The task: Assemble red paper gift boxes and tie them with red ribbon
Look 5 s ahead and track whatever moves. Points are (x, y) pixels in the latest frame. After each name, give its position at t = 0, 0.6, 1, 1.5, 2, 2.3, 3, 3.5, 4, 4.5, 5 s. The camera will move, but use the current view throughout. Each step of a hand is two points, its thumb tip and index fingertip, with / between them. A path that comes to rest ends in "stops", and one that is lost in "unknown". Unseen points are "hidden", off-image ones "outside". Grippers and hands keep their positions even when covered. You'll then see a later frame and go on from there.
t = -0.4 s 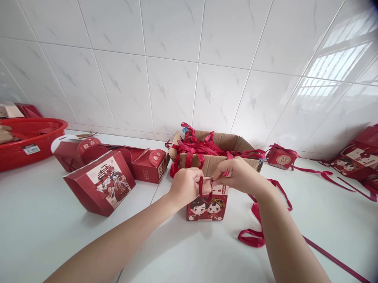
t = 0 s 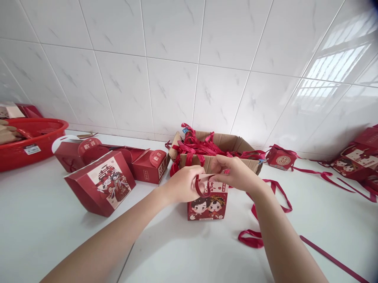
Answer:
red gift box with cartoon couple faces: (207, 201) (215, 188) (215, 217) (202, 236) (204, 239) (200, 254) (201, 245) (229, 213) (242, 207) (233, 240) (231, 234)
dark red handle strap: (201, 189) (191, 184) (187, 249) (182, 275) (184, 278) outside (179, 279) (200, 216) (201, 196) (197, 192) (195, 191)
left hand: (205, 188)/(197, 184) (207, 179)/(203, 166) (195, 194)/(221, 194) (216, 223)/(223, 240) (211, 222)/(220, 227) (217, 239)/(219, 240) (222, 234)/(212, 211) (195, 203)/(210, 202) (194, 203)/(175, 204) (165, 178)/(166, 192) (167, 184)/(172, 180)
right hand: (214, 178)/(216, 175) (218, 172)/(226, 176) (243, 201)/(233, 215) (236, 220)/(223, 238) (232, 237)/(229, 253) (231, 238)/(229, 261) (228, 230)/(222, 250) (251, 205)/(251, 210) (256, 190)/(260, 197) (233, 211)/(246, 215) (233, 204)/(247, 210)

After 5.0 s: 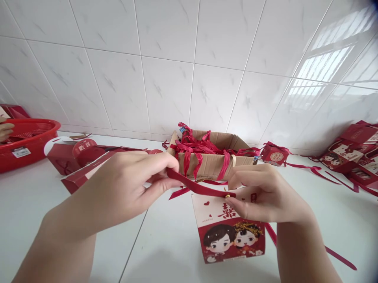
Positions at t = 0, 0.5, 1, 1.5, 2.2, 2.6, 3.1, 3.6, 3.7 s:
red gift box with cartoon couple faces: (229, 226) (207, 232) (212, 227) (214, 223) (219, 204) (217, 197) (207, 206) (208, 212) (211, 216)
dark red handle strap: (195, 187) (192, 195) (199, 197) (202, 200) (201, 203) (202, 200) (201, 182) (201, 177) (203, 173)
left hand: (168, 181)/(172, 178) (204, 184)/(210, 178) (206, 191)/(218, 196) (210, 195)/(221, 197) (204, 195)/(215, 197) (207, 190)/(218, 194) (210, 185)/(194, 175) (213, 184)/(201, 171) (213, 182)/(204, 166)
right hand: (230, 198)/(244, 203) (223, 208)/(215, 216) (225, 204)/(219, 208) (225, 198)/(222, 200) (221, 201)/(217, 189) (218, 190)/(220, 194) (219, 186)/(222, 195) (213, 185)/(229, 194) (215, 182)/(235, 191)

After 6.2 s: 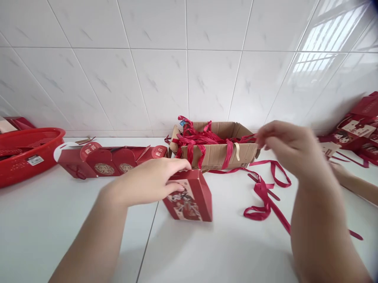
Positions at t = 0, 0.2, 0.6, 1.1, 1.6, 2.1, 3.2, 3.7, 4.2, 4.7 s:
red gift box with traditional wedding illustration: (189, 197) (201, 193) (201, 192) (206, 195) (215, 209) stops
dark red handle strap: hidden hidden hidden hidden hidden hidden (190, 147) (194, 142) (242, 104) (237, 122)
short beige strip: (237, 151) (237, 146) (242, 140) (270, 117) hidden hidden hidden hidden hidden hidden
left hand: (184, 184)/(185, 177) (191, 184)/(197, 168) (184, 189)/(184, 180) (192, 191)/(188, 190) (197, 157)/(196, 152) (191, 169)/(188, 175) (190, 178)/(196, 182) (188, 176)/(199, 178) (191, 166)/(193, 163) (200, 156)/(197, 140)
right hand: (269, 143)/(258, 143) (234, 152)/(243, 158) (236, 143)/(245, 152) (264, 124)/(253, 122) (238, 152)/(245, 160) (260, 133)/(263, 119) (208, 158)/(200, 157) (211, 151)/(204, 144) (247, 128)/(252, 125) (235, 138)/(234, 131)

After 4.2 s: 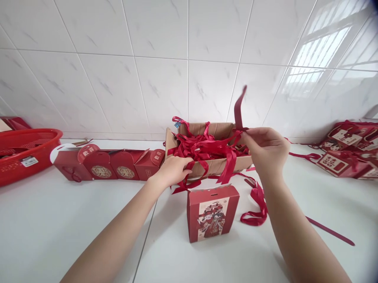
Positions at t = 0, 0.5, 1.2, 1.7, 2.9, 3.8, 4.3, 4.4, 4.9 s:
dark red handle strap: (239, 112) (235, 128) (200, 141) (181, 157) (212, 138) (221, 138) (203, 226) (199, 237) (195, 215)
left hand: (190, 170)/(192, 167) (199, 161)/(196, 144) (201, 161)/(203, 158) (175, 145)/(177, 145) (211, 168)/(207, 166) (211, 193)/(208, 186) (214, 187)/(211, 191) (210, 181)/(211, 186) (210, 184)/(208, 190)
right hand: (244, 134)/(248, 132) (232, 144)/(232, 137) (214, 162)/(206, 154) (224, 153)/(214, 145) (217, 166)/(215, 161) (224, 160)/(224, 157) (229, 208)/(222, 217) (228, 204)/(221, 215) (220, 198)/(215, 200)

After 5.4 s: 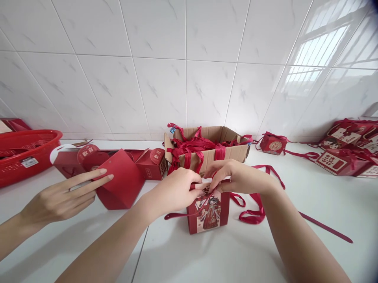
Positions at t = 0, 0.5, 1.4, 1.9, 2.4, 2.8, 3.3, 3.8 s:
red gift box with traditional wedding illustration: (209, 207) (208, 207) (207, 208) (208, 208) (207, 205) (211, 202) (227, 187) (233, 192)
dark red handle strap: (189, 214) (189, 217) (201, 198) (194, 207) (193, 212) (197, 211) (221, 194) (210, 213)
left hand: (204, 189)/(195, 199) (206, 190)/(194, 200) (205, 190)/(193, 199) (205, 191)/(194, 200) (201, 189)/(192, 196) (207, 189)/(195, 195) (226, 198)/(230, 188) (226, 214)/(229, 192)
right hand: (214, 193)/(208, 197) (214, 193)/(209, 198) (215, 191)/(209, 196) (219, 186)/(211, 199) (217, 180)/(214, 185) (220, 184)/(219, 186) (236, 184)/(236, 183) (240, 194)/(245, 193)

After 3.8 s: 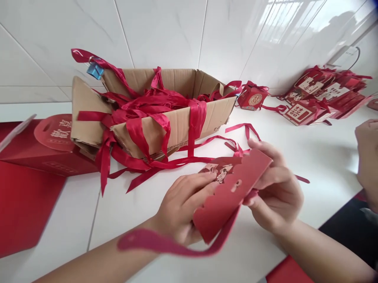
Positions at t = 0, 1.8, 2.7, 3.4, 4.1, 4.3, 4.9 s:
red gift box with traditional wedding illustration: (229, 187) (222, 193) (223, 175) (201, 164) (201, 164) (201, 164) (204, 170)
dark red handle strap: (192, 251) outside (204, 227) (318, 267) (243, 181) (261, 220) (224, 263)
left hand: (215, 215)/(221, 186) (215, 227)/(242, 232) (208, 195)/(217, 174) (211, 223)/(229, 227) (200, 204)/(207, 211) (203, 204)/(206, 213) (186, 174)/(193, 142)
right hand: (246, 193)/(253, 188) (227, 195)/(241, 156) (244, 177)/(241, 191) (237, 222)/(242, 216) (219, 206)/(219, 212) (221, 206)/(220, 217) (232, 196)/(224, 213)

